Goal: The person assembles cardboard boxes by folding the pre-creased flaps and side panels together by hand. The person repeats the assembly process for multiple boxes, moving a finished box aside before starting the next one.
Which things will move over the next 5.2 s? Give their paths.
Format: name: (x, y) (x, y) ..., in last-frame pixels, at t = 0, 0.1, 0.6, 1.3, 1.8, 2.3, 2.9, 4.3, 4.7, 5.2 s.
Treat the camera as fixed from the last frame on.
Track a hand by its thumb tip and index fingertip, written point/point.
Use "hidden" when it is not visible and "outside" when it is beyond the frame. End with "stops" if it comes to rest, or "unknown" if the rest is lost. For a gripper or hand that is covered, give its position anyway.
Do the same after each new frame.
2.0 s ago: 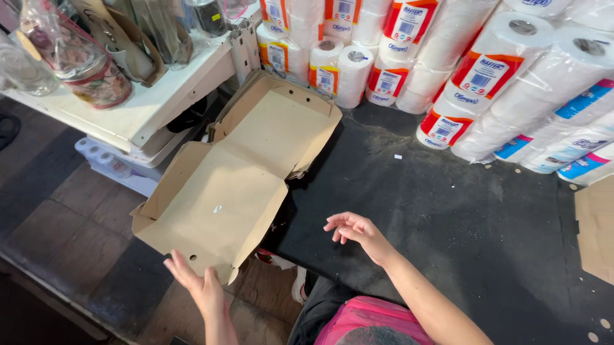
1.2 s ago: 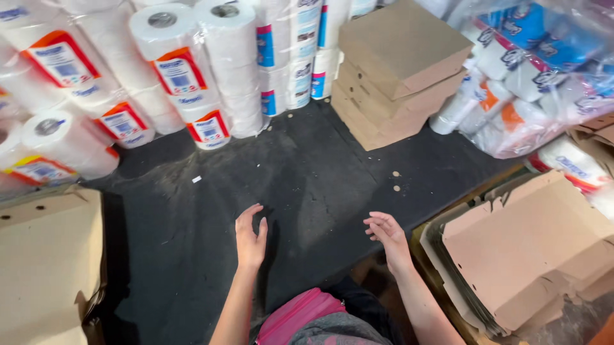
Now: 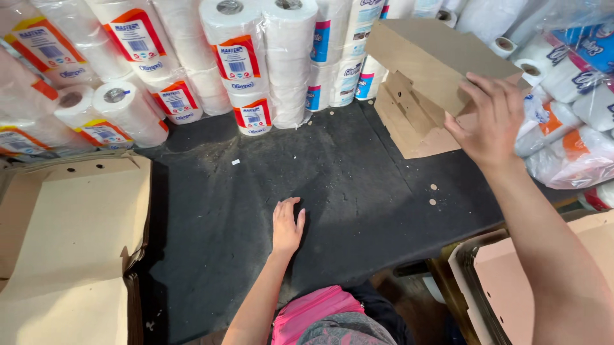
brown cardboard pizza box: (441, 65) (417, 79) (276, 155) (278, 166) (265, 157) (269, 162) (269, 163) (277, 196) (308, 174) (295, 171)
left hand: (301, 211)/(299, 202) (301, 211)/(297, 197) (270, 202)/(258, 186) (280, 196)/(273, 180) (253, 199)/(232, 172) (254, 225)/(235, 199) (234, 220)/(228, 207) (261, 297)/(260, 294) (250, 261)/(252, 260) (320, 256)/(315, 232)
right hand: (451, 106)/(462, 84) (441, 119)/(461, 102) (323, 167)/(323, 139) (318, 160)/(320, 148) (314, 168)/(318, 165) (320, 174)/(327, 181) (348, 161)/(338, 176) (308, 162)/(310, 160) (352, 159)/(353, 166) (319, 194)/(342, 177)

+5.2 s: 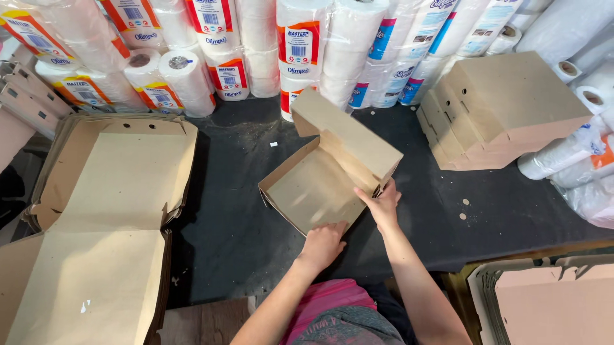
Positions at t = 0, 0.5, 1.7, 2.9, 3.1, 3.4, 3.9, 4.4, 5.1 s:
brown cardboard pizza box: (331, 163) (335, 158) (336, 165) (339, 168) (340, 168) (328, 170) (280, 174) stops
left hand: (346, 247)/(344, 223) (311, 237)/(312, 238) (285, 222)/(294, 200) (312, 209)/(311, 211) (310, 207)/(310, 209) (294, 208)/(294, 210) (265, 217)/(263, 215) (347, 237)/(350, 222) (357, 231)/(360, 209)
right hand: (357, 187)/(381, 175) (363, 192)/(384, 155) (366, 186)/(363, 187) (324, 218)/(320, 220) (333, 217)/(328, 215) (351, 229)/(349, 211) (344, 211)/(341, 209) (372, 222)/(370, 214) (371, 215)/(366, 212)

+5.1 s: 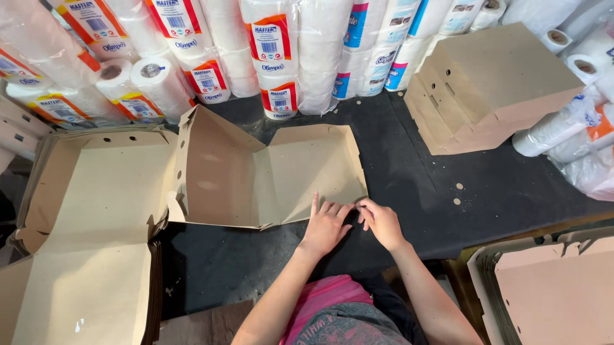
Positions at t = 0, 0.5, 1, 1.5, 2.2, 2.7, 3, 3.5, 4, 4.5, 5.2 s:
brown cardboard pizza box: (267, 174) (277, 174) (273, 172) (277, 169) (284, 145) (273, 162) (269, 161) (271, 165) (296, 168) (308, 171) (304, 172)
left hand: (349, 227)/(351, 205) (350, 230)/(351, 205) (318, 155)/(315, 147) (319, 115)/(303, 113) (187, 137)/(217, 137) (279, 217)/(273, 211) (279, 207)/(279, 211) (287, 207)/(285, 207) (294, 214)/(296, 209) (230, 232)/(227, 226) (207, 228)/(213, 228)
right hand: (363, 209)/(356, 207) (377, 205)/(372, 203) (391, 220)/(382, 211) (387, 221)/(378, 214) (308, 233)/(301, 225) (331, 215)/(330, 220) (332, 209)/(333, 213) (329, 205)/(331, 212) (376, 204)/(377, 211) (307, 222)/(301, 222) (285, 218)/(275, 226)

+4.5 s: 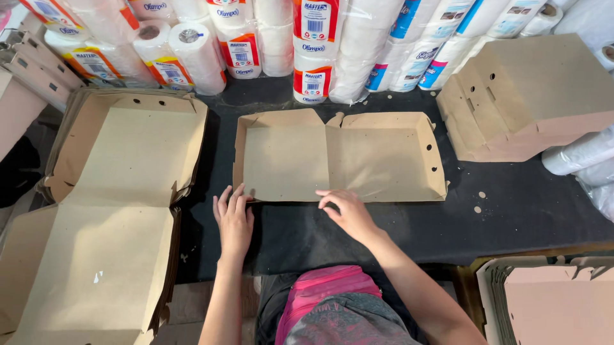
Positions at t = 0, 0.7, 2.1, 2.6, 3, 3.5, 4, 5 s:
brown cardboard pizza box: (336, 158) (330, 159) (265, 184) (83, 218) (76, 234) (117, 202) stops
left hand: (250, 209)/(248, 202) (229, 201)/(235, 202) (154, 294)/(151, 287) outside outside outside (142, 331)/(134, 328) (408, 206)/(410, 198)
right hand: (329, 209)/(323, 208) (307, 201)/(296, 208) (373, 187)/(370, 178) (207, 135)/(199, 129) (182, 164)/(185, 144) (181, 208)/(181, 182) (283, 208)/(276, 197) (472, 235)/(477, 226)

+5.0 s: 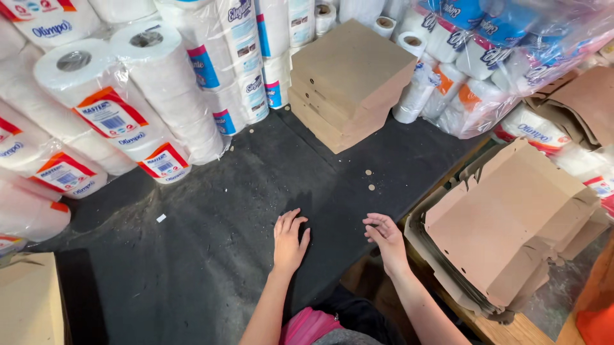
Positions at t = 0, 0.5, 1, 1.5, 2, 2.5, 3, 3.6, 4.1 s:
brown cardboard pizza box: (353, 65) (355, 71) (359, 65) (265, 128) (187, 221) (195, 226) (190, 231) (183, 223) (184, 228)
left hand: (310, 229)/(308, 221) (314, 231)/(307, 221) (314, 232)/(307, 223) (293, 235)/(286, 222) (187, 252)/(176, 236) (207, 244)/(194, 228) (205, 244)/(192, 230) (213, 251)/(198, 241) (157, 263)/(147, 251)
right hand: (368, 225)/(368, 214) (363, 130)/(369, 95) (370, 108)/(361, 82) (325, 148)/(314, 110) (241, 204)/(225, 167) (247, 208)/(232, 172) (246, 229)/(232, 208) (217, 204)/(203, 186) (229, 209)/(217, 188)

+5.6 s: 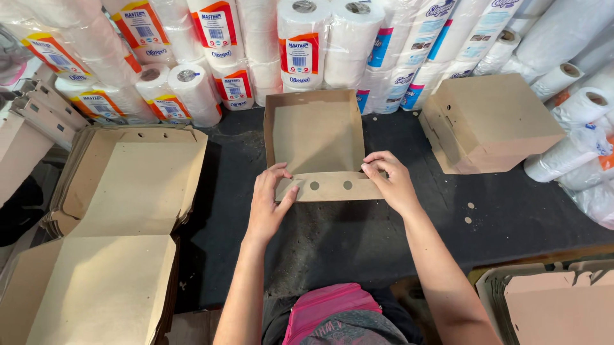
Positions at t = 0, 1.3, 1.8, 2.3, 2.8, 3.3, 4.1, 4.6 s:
brown cardboard pizza box: (317, 153) (319, 155) (319, 157) (318, 157) (319, 159) (321, 153) (320, 152) (325, 179)
left hand: (298, 188)/(291, 178) (363, 205)/(361, 178) (368, 200)/(355, 176) (367, 205)/(356, 178) (366, 202)/(355, 176) (313, 182)/(308, 168) (265, 168)/(265, 177) (292, 252)/(298, 241)
right hand: (365, 166)/(372, 182) (369, 169)/(372, 181) (367, 170)/(371, 180) (367, 172)/(373, 183) (378, 165)/(379, 177) (406, 158)/(390, 175) (412, 162)/(395, 176) (380, 154)/(387, 149)

